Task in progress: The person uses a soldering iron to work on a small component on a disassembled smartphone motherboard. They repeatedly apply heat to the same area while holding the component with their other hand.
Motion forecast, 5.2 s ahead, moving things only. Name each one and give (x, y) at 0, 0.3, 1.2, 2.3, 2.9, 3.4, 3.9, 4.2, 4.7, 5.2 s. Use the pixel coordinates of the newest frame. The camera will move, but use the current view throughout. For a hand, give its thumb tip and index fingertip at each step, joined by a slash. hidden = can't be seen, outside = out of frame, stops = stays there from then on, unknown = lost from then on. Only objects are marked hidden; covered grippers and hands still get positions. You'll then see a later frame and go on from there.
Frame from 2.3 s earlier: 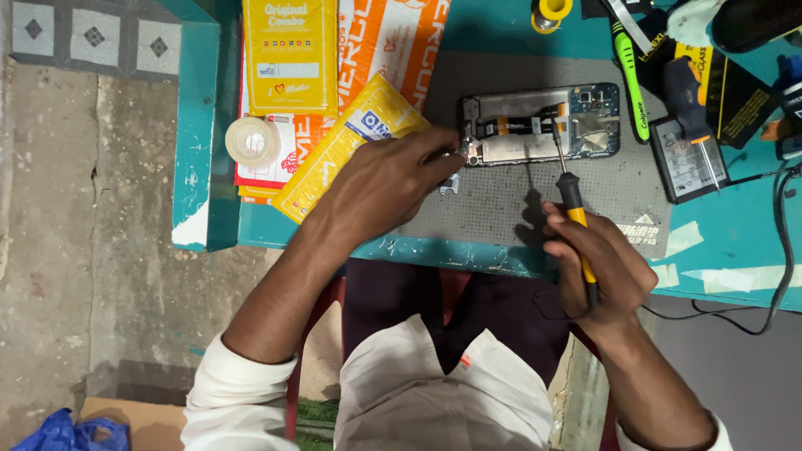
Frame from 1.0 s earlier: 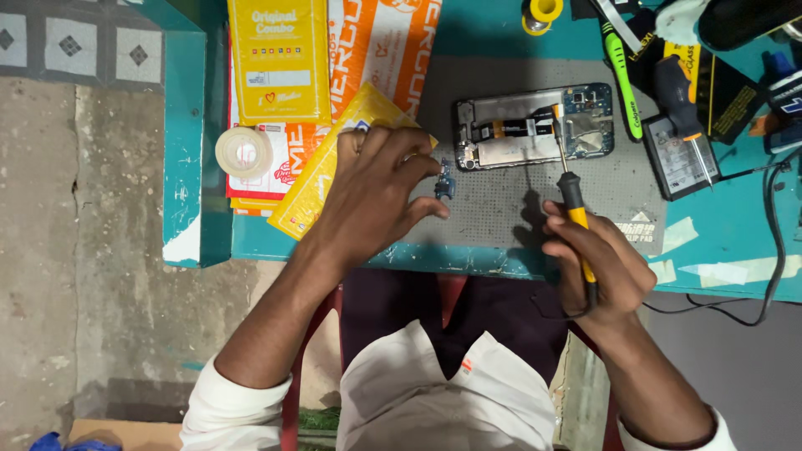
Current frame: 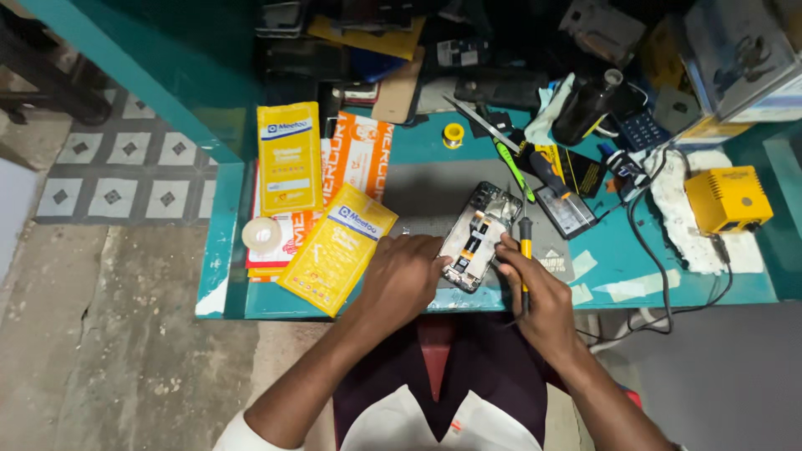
yellow and grey soldering iron: (526, 242) (526, 245) (527, 265) (527, 274) (525, 280) stops
disassembled smartphone: (481, 237) (477, 243) (473, 253) (474, 260) stops
small blue circuit board: (389, 266) (389, 266) (400, 262) (420, 293) (431, 316) (428, 315) (426, 314) (426, 314) (426, 312) (438, 298)
yellow Meetoo padded packet: (338, 248) (338, 248) (324, 270) (337, 282) stops
left hand: (445, 262)/(438, 248) (422, 304)/(410, 263) (404, 280)/(401, 245) (429, 319)/(430, 278) (446, 359)/(455, 310) (440, 356)/(450, 312) (431, 351)/(447, 309) (434, 351)/(454, 313) (435, 350)/(448, 308) (457, 336)/(434, 303)
right hand: (502, 267)/(503, 248) (505, 269)/(504, 254) (507, 287)/(507, 275) (508, 295)/(507, 286) (504, 301)/(504, 291) stops

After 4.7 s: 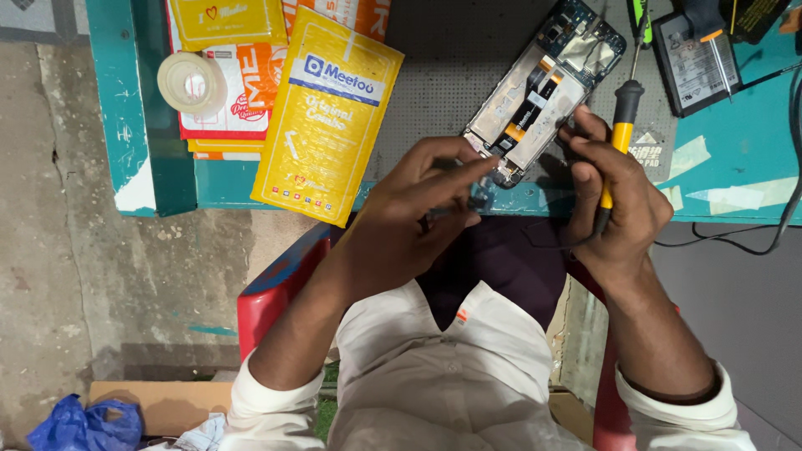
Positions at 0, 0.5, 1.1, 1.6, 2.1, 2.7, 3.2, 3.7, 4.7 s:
yellow and grey soldering iron: (623, 124) (621, 123) (621, 125) (620, 129) (619, 130) (619, 126) (618, 125) (616, 121) (609, 132)
small blue circuit board: (480, 197) (490, 172) (496, 167) (499, 170) (501, 173) (507, 172) (511, 172) (513, 170) (500, 171)
left hand: (467, 219)/(494, 162) (499, 199)/(472, 152) (506, 190)/(479, 150) (512, 188)/(478, 156) (470, 195)/(483, 163) (487, 182)/(496, 169) (487, 199)/(493, 176) (492, 190)/(496, 168) (468, 189)/(472, 154)
right hand: (580, 156)/(582, 143) (581, 153)/(580, 140) (581, 156)/(582, 141) (577, 161)/(580, 146) (570, 164)/(579, 149) (580, 160)/(581, 147) (578, 158)/(579, 144) (576, 148)/(578, 140) (563, 162)/(572, 152)

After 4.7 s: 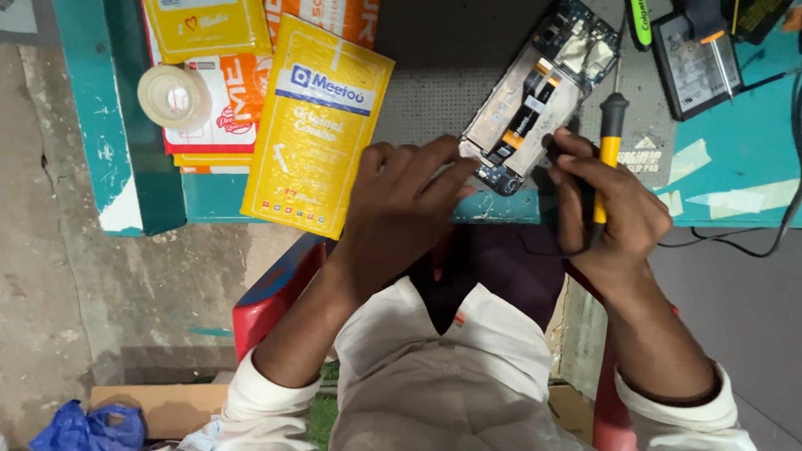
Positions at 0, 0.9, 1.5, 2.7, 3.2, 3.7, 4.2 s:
yellow and grey soldering iron: (610, 138) (583, 162) (564, 184) (793, 197) (760, 207) (751, 229) (733, 221)
disassembled smartphone: (539, 98) (548, 93) (549, 86) (501, 151) (495, 173) (495, 148) (483, 158)
small blue circuit board: (497, 178) (509, 178) (503, 177) (576, 165) (558, 132) (551, 120) (551, 126)
left hand: (465, 196)/(469, 161) (477, 186)/(498, 157) (510, 169)/(509, 157) (475, 185)/(502, 112) (516, 159)/(519, 111) (512, 140)/(535, 102) (518, 140)/(530, 110)
right hand: (563, 167)/(572, 158) (527, 193)/(553, 188) (521, 192)/(529, 199) (749, 255)/(765, 229) (729, 275)/(737, 247) (737, 305)/(721, 269) (724, 289)/(709, 258)

